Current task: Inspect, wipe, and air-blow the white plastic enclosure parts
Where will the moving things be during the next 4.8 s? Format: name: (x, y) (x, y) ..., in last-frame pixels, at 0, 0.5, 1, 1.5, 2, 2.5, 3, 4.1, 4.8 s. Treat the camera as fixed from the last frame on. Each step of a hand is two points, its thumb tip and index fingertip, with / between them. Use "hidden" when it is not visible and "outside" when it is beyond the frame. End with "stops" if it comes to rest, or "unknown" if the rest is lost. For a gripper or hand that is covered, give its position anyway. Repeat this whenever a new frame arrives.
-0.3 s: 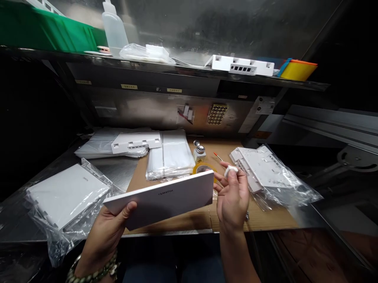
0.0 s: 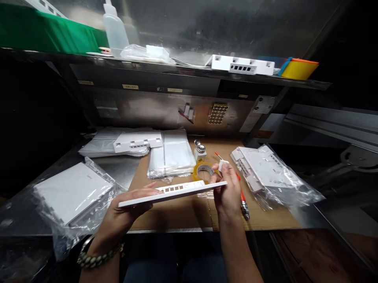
white Huawei plastic enclosure: (172, 193) (181, 190) (182, 186) (163, 189) (150, 188) (146, 193) (149, 210) (163, 221) (168, 179)
small white wiping pad: (223, 165) (220, 167) (216, 169) (145, 227) (205, 183) (199, 190) (202, 165) (155, 182) (181, 175)
left hand: (154, 199)/(155, 195) (121, 205)/(148, 171) (150, 184)/(162, 173) (138, 177)/(127, 165) (117, 185)/(108, 172) (107, 191)/(103, 178) (114, 210)/(99, 184) (154, 201)/(146, 181) (171, 197)/(147, 171)
right hand: (225, 162)/(220, 167) (246, 167)/(237, 173) (216, 173)/(219, 168) (150, 226)/(143, 225) (207, 186)/(206, 184) (202, 193)/(198, 191) (208, 167)/(205, 164) (165, 183)/(159, 179) (184, 180)/(182, 177)

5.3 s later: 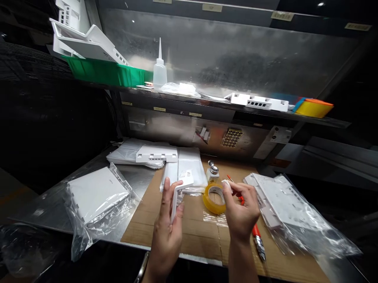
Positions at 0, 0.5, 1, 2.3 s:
white Huawei plastic enclosure: (180, 189) (183, 186) (185, 189) (196, 200)
small white wiping pad: (226, 184) (192, 183) (192, 185) (269, 196)
left hand: (180, 205)/(164, 181) (183, 201)/(167, 177) (185, 201)/(173, 178) (144, 208)/(146, 192)
right hand: (226, 184)/(226, 184) (195, 189)/(195, 183) (198, 186)/(197, 183) (269, 196)/(264, 193)

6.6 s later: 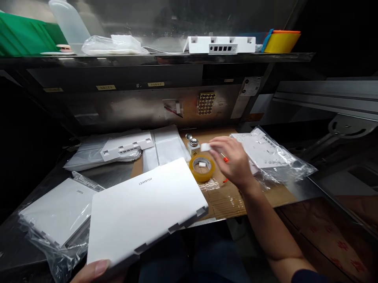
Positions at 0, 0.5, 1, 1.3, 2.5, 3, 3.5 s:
white Huawei plastic enclosure: hidden (149, 208) (151, 209) (143, 207) hidden hidden outside
small white wiping pad: (205, 147) (190, 172) (186, 177) (193, 182) hidden hidden hidden
red air blow gun: (226, 160) (226, 160) (226, 160) (226, 160) (226, 160) (230, 169) (230, 274)
right hand: (210, 154)/(206, 150) (196, 175)/(194, 172) (190, 177)/(190, 177) (195, 179)/(193, 177) (202, 113)/(203, 117) (233, 171)/(236, 167) (240, 263)/(216, 262)

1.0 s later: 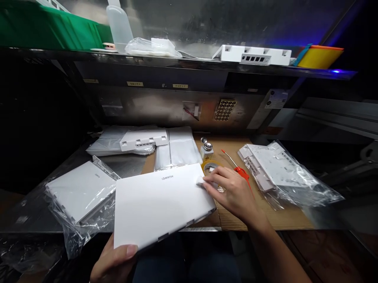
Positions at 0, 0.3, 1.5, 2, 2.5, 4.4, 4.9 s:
white Huawei plastic enclosure: (162, 206) (153, 202) hidden hidden outside hidden hidden
small white wiping pad: (200, 180) (208, 187) hidden hidden hidden hidden hidden
red air blow gun: (242, 175) (242, 175) (242, 175) (243, 180) (240, 281) (188, 277) (243, 170)
left hand: (131, 242)/(137, 210) (115, 232)/(123, 205) unknown
right hand: (204, 181)/(204, 181) (211, 184)/(208, 181) (221, 120)/(220, 123) (244, 183)/(247, 179) (250, 282)/(220, 274) outside (240, 164)/(242, 162)

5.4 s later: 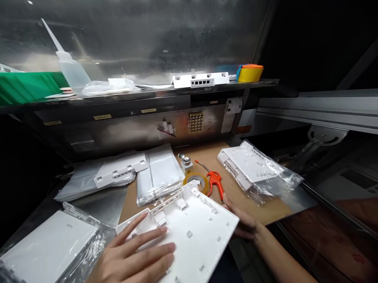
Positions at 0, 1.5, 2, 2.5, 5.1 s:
white Huawei plastic enclosure: (186, 236) hidden (175, 202) hidden (249, 163)
clear plastic bag: (164, 171) (167, 169) (163, 161) (166, 166) (263, 173)
left hand: (154, 258)/(172, 254) (169, 180)/(166, 178) (158, 173)/(159, 167) (172, 174)/(176, 156) unknown

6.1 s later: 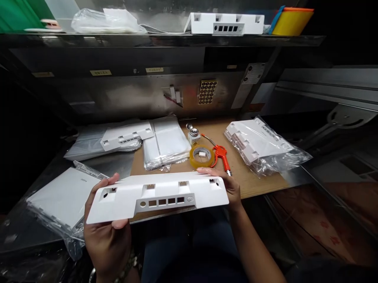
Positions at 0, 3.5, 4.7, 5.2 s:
small white wiping pad: hidden (200, 177) (210, 164) (211, 164)
white Huawei plastic enclosure: (158, 197) (154, 188) (165, 189) (169, 188)
right hand: (210, 185)/(205, 172) (198, 184)/(203, 168) (209, 164)/(206, 162) (213, 163)/(210, 161)

